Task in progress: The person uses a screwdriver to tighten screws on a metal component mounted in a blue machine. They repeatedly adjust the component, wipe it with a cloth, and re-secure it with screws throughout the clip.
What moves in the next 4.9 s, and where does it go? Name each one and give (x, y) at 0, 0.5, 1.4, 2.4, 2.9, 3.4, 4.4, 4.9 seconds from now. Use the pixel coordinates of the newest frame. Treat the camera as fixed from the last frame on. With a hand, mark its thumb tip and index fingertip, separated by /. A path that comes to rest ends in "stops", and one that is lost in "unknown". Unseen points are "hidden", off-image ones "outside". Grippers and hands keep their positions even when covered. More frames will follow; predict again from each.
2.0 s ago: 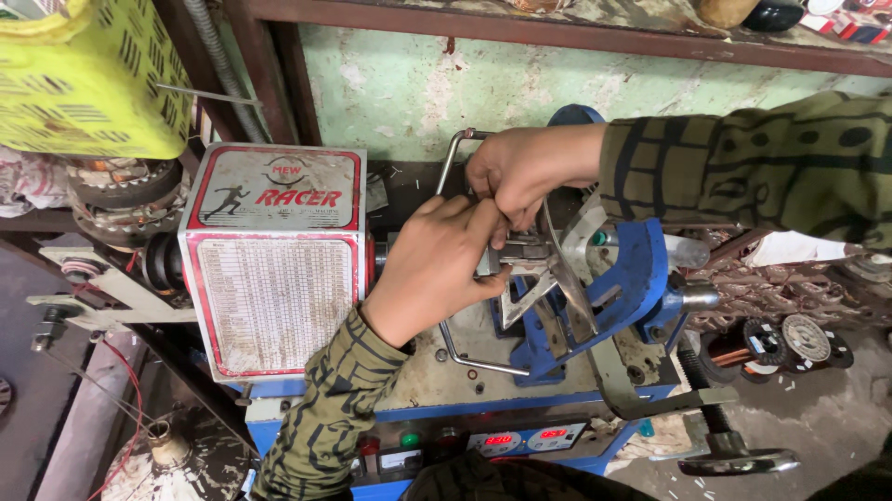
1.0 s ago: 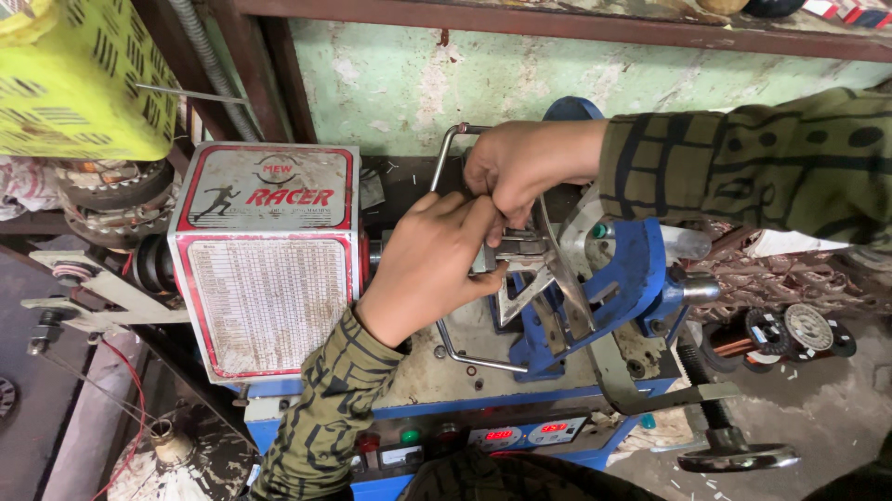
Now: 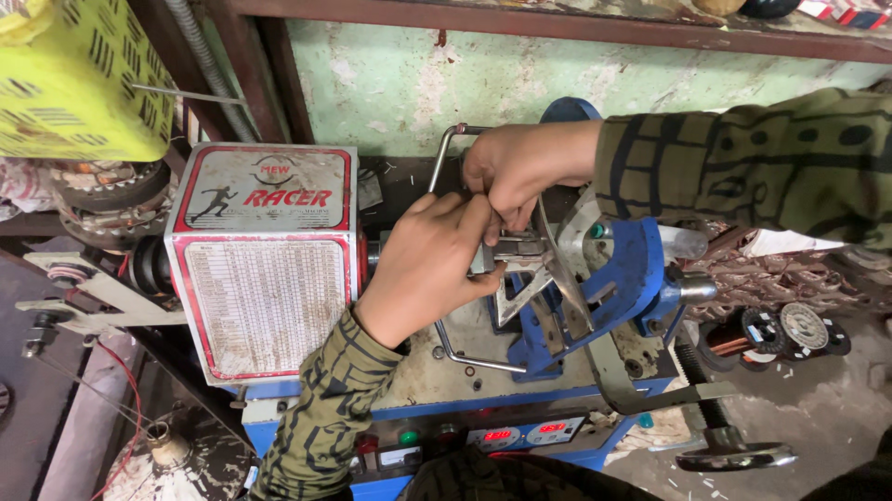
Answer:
left hand: (500, 266)/(484, 232) (500, 267)/(484, 233) (497, 269)/(481, 236) (499, 267)/(482, 235) (498, 271)/(482, 237) (499, 271)/(483, 235) (502, 266)/(484, 238) (498, 265)/(485, 211)
right hand: (507, 216)/(488, 210) (509, 223)/(486, 206) (509, 220)/(481, 213) (505, 216)/(494, 212) (509, 216)/(500, 216) (503, 219)/(495, 226) (513, 224)/(501, 222) (509, 217)/(481, 197)

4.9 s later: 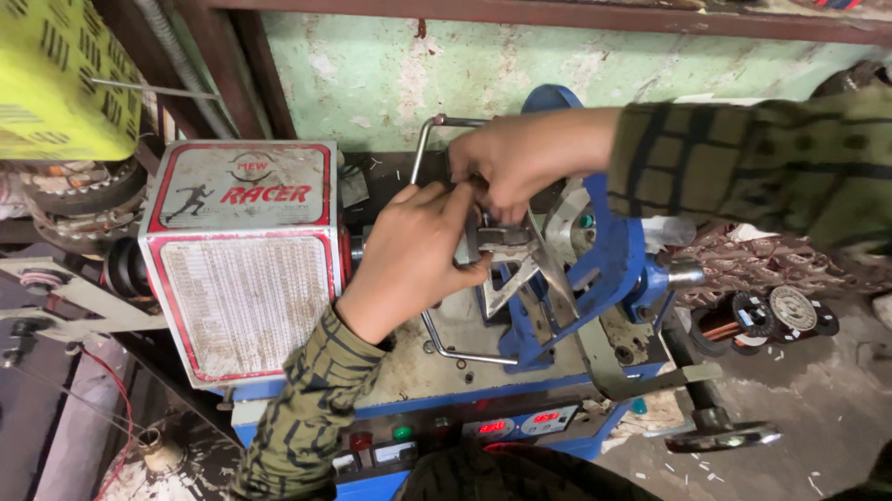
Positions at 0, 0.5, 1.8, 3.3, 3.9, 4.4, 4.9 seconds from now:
teal-handled screwdriver: hidden hidden hidden hidden outside (487, 344) (513, 334)
metal block with triangular bracket: (502, 246) (492, 246) (480, 240) (477, 236) (486, 236) (488, 227) (487, 228)
left hand: (484, 256)/(470, 202) (477, 262)/(469, 216) (461, 265)/(479, 200) (462, 254)/(476, 203) stops
right hand: (494, 208)/(466, 189) (641, 167)/(634, 131) (672, 425)/(667, 404) (689, 405)/(678, 408) outside (492, 382)/(506, 351) (524, 379)/(536, 356)

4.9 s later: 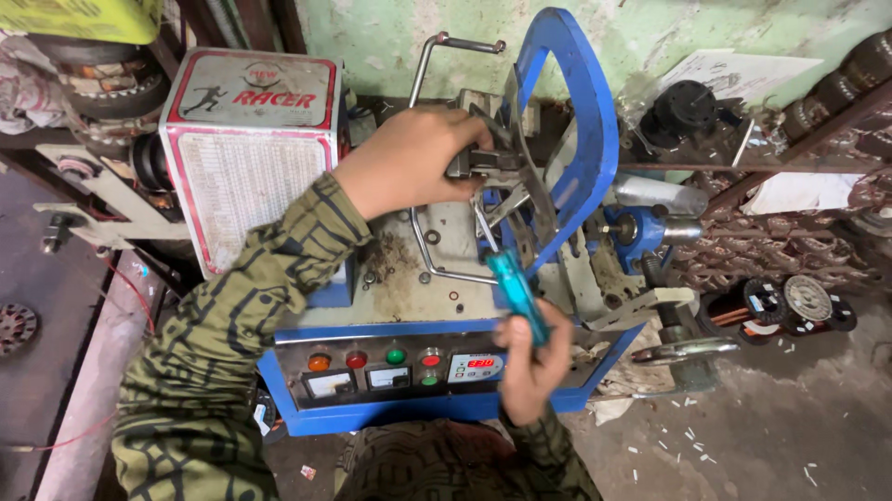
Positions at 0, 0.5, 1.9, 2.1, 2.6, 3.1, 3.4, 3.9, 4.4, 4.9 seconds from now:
teal-handled screwdriver: (510, 278) (542, 278) (529, 275) (531, 274) (530, 275) (532, 279) (535, 272) (528, 261) (526, 255) (524, 252)
left hand: (471, 191)/(477, 145) (449, 210)/(483, 151) (458, 213)/(489, 153) (459, 214)/(487, 155) (460, 215)/(490, 153) (460, 215)/(488, 154) (461, 213)/(489, 152) (461, 213)/(492, 155) (463, 207)/(496, 154) (469, 207)/(502, 151)
right hand: (517, 320)/(531, 301) (548, 324)/(584, 312) (529, 314)/(556, 304) (535, 313)/(560, 303) (527, 314)/(554, 303) (530, 307)/(570, 302) (534, 313)/(572, 297) (521, 295)/(569, 276) (539, 279)/(545, 258) (516, 269)/(534, 254)

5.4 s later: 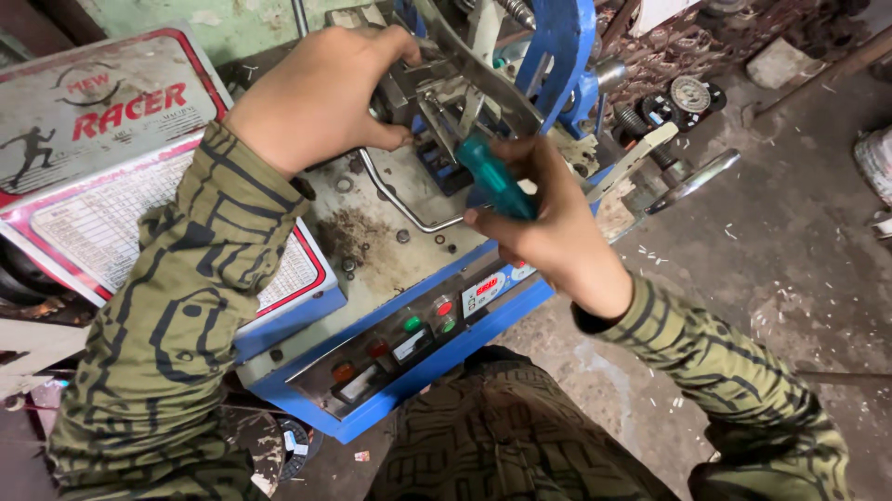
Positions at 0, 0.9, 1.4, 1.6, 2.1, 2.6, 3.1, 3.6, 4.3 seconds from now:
right hand: (476, 216)/(496, 158) (503, 203)/(484, 147) (498, 186)/(530, 154) (499, 203)/(524, 174) (501, 195)/(551, 154) (515, 205)/(496, 185) (493, 184)/(524, 188) (477, 208)/(477, 161) (482, 186)/(481, 153)

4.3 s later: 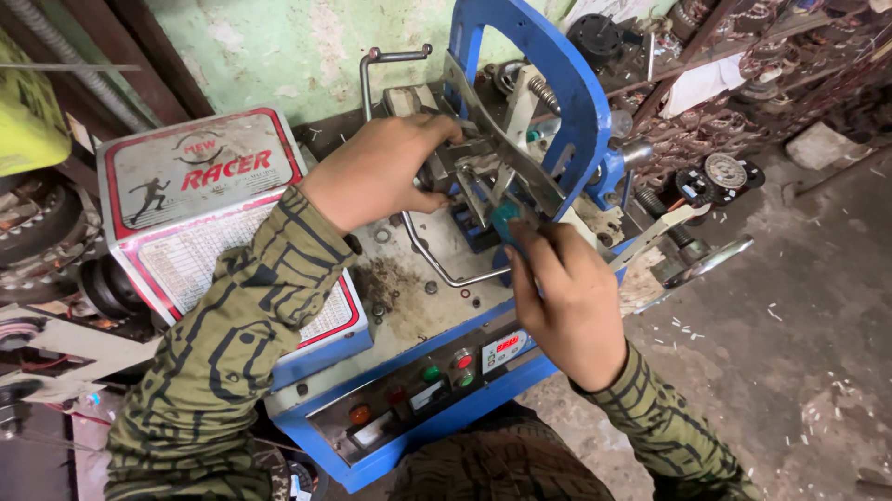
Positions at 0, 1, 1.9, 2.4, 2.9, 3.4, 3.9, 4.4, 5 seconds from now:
right hand: (510, 252)/(512, 223) (507, 258)/(510, 236) (523, 236)/(521, 226) (505, 251)/(515, 228) (499, 249)/(504, 203) (498, 238)/(501, 200) (485, 247)/(510, 188) (494, 234)/(502, 208) (468, 253)/(491, 196)

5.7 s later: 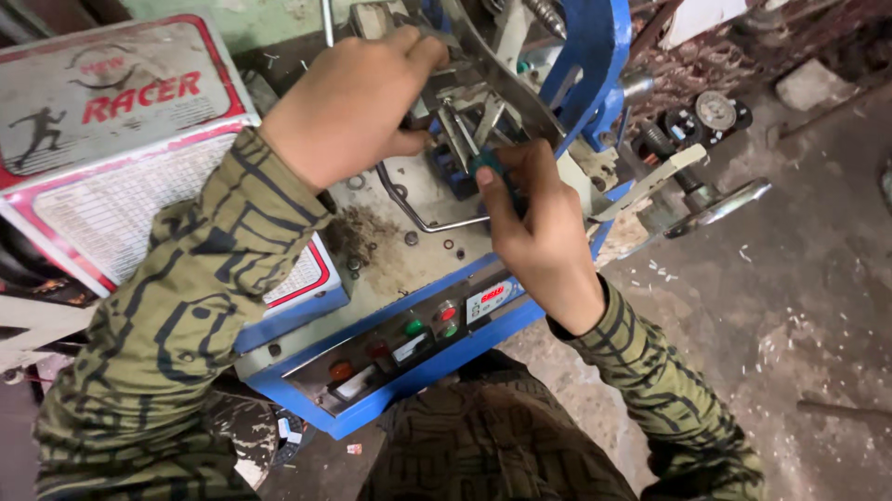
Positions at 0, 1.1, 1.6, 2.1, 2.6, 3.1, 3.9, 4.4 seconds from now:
teal-handled screwdriver: (485, 167) (554, 195) (547, 90) (526, 69) (531, 89) (524, 92) (546, 73) (546, 66)
metal block with triangular bracket: (450, 95) (431, 97) (408, 91) (398, 105) (396, 119) (393, 116) (408, 84) (414, 83)
left hand: (420, 144)/(434, 51) (395, 150)/(405, 71) (382, 130)/(390, 52) (389, 138)/(383, 59) (382, 139)/(376, 67) (383, 137)/(376, 68) (395, 116)/(383, 50) (385, 108)/(387, 50)
right hand: (485, 173)/(503, 164) (546, 195)/(557, 161) (542, 85)/(541, 65) (549, 53)/(516, 46) (554, 69)/(521, 76) (560, 78)/(520, 72) (566, 46)/(534, 106) (546, 40)/(518, 71)

